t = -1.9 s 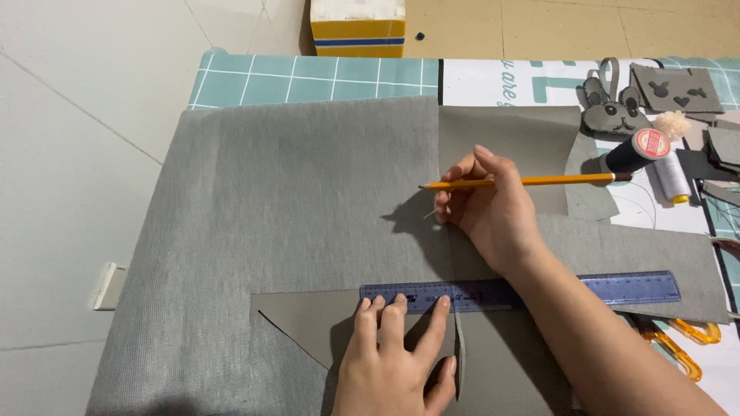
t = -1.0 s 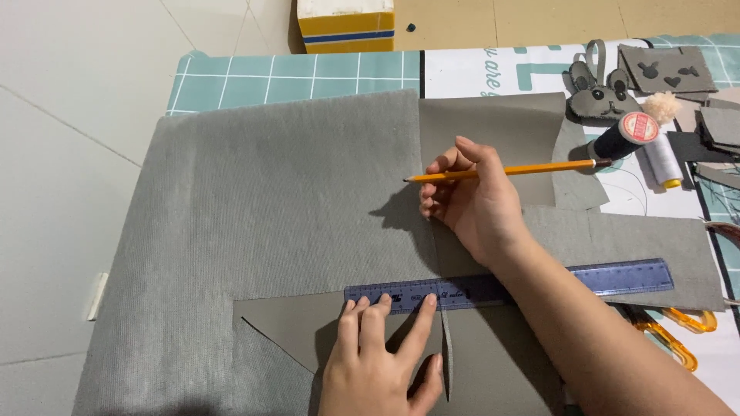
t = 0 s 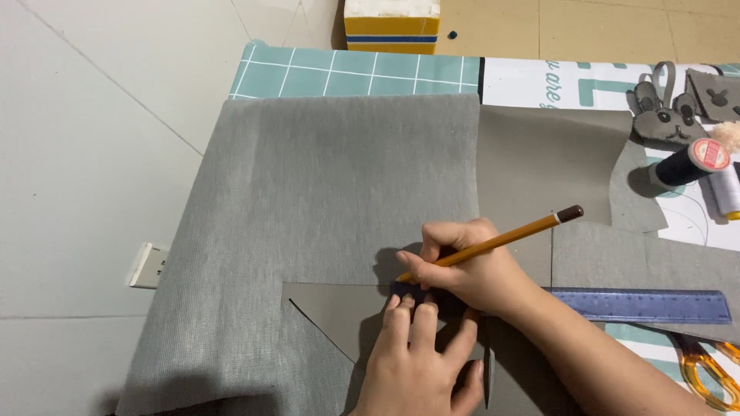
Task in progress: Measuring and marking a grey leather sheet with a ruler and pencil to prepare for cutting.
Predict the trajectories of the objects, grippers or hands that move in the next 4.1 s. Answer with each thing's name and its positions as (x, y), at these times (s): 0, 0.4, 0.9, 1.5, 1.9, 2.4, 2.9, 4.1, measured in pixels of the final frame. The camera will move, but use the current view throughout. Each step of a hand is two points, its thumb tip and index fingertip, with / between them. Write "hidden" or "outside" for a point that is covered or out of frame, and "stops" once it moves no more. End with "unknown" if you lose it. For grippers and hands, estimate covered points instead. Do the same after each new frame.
orange pencil: (489, 245) (497, 245) (511, 247) (580, 240) (584, 238) (584, 239) (584, 239) (641, 384)
blue transparent ruler: (567, 303) (568, 304) (588, 310) (559, 309) (560, 310) (558, 309) (558, 307) (552, 340)
left hand: (476, 362)/(474, 314) (477, 363)/(473, 316) (477, 366)/(477, 312) (479, 366)/(480, 311) (480, 365)/(479, 310) (475, 364)/(478, 312) (478, 364)/(480, 309) (457, 355)/(473, 335)
right hand: (401, 259)/(441, 273) (412, 261)/(453, 268) (423, 266)/(469, 269) (482, 263)/(526, 266) (486, 261)/(529, 265) (489, 264)/(532, 265) (485, 260)/(532, 267) (550, 385)/(581, 351)

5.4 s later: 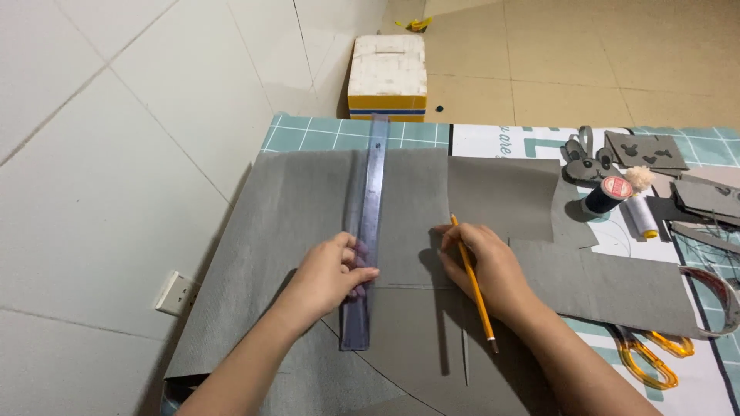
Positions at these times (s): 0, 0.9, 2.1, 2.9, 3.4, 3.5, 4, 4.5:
orange pencil: (475, 284) (535, 311) (547, 246) (536, 243) stops
blue transparent ruler: (369, 225) (467, 261) (468, 264) (452, 273) stops
small grey leather strip: (601, 285) (601, 285) (569, 280) stops
left hand: (377, 273)/(360, 251) (476, 350)/(457, 337) (447, 290)/(444, 306) (434, 304)/(425, 316) (439, 306)/(429, 320) stops
right hand: (445, 261)/(446, 249) (463, 261)/(497, 266) (531, 221)/(543, 218) (525, 222)/(538, 219) stops

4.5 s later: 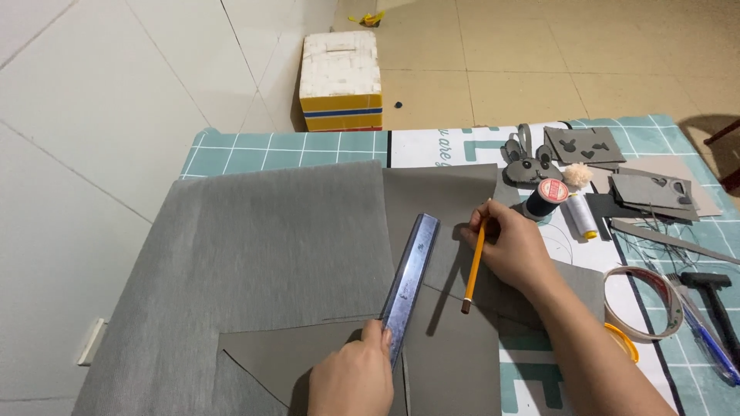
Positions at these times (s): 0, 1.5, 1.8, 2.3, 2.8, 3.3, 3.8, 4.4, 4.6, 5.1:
blue transparent ruler: (402, 296) (403, 297) (403, 298) (403, 297) (405, 298) (404, 298) (404, 299) (350, 294) (294, 315) (300, 332)
left hand: (387, 338)/(376, 350) (390, 340)/(375, 346) (390, 341)/(375, 347) (390, 341)/(375, 350) (390, 341)/(375, 348) (390, 342)/(375, 348) (392, 343)/(376, 348) (334, 324)/(342, 328) (294, 324)/(294, 337) (304, 354)/(280, 408)

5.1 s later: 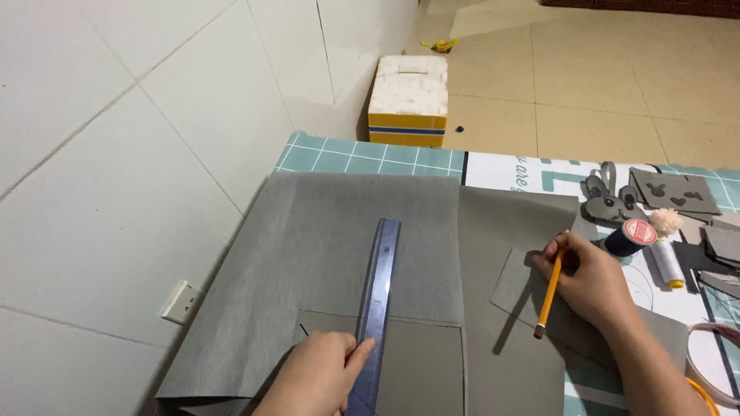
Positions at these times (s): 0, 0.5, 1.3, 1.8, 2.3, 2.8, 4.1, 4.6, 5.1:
blue transparent ruler: (373, 320) (376, 330) (372, 343) (373, 348) stops
left hand: (374, 341)/(350, 384) (381, 339)/(387, 288) (379, 364)/(376, 311) (380, 373)/(375, 320) (380, 372)/(375, 320) (380, 370)/(373, 317) stops

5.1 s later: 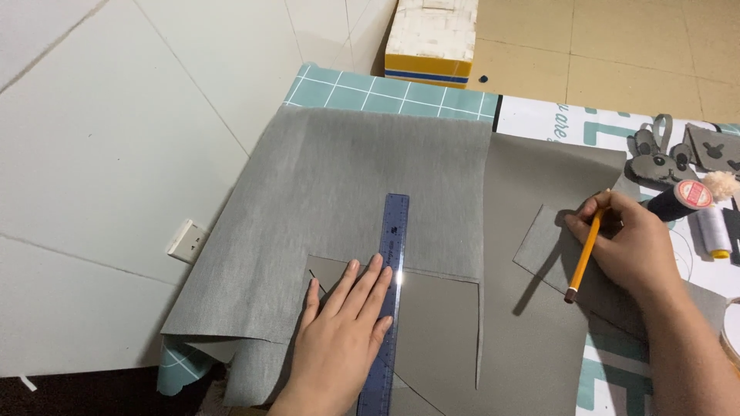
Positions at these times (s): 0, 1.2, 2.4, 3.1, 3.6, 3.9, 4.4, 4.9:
orange pencil: (589, 246) (589, 249) (557, 252) (534, 277) (536, 289) (539, 289) (542, 287) (546, 199)
right hand: (569, 222)/(587, 223) (568, 223)/(586, 224) (542, 221)/(552, 216) (525, 248)/(523, 241) (522, 251)/(521, 248) (522, 249)/(524, 246) (518, 246)/(522, 241) (504, 167)/(490, 186)

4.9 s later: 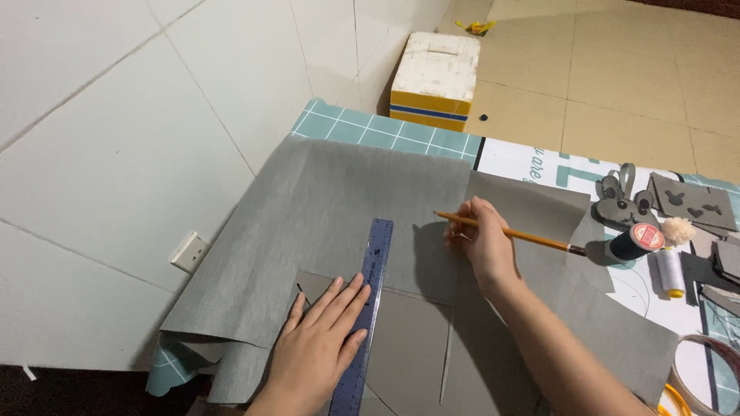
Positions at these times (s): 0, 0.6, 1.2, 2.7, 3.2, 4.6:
orange pencil: (510, 232) (511, 238) (510, 248) (459, 240) (460, 250) (455, 251)
right hand: (474, 202)/(462, 218) (474, 212)/(463, 224) (472, 218)/(462, 232) (435, 217)/(424, 236) (433, 230)/(422, 248) (433, 229)/(426, 247)

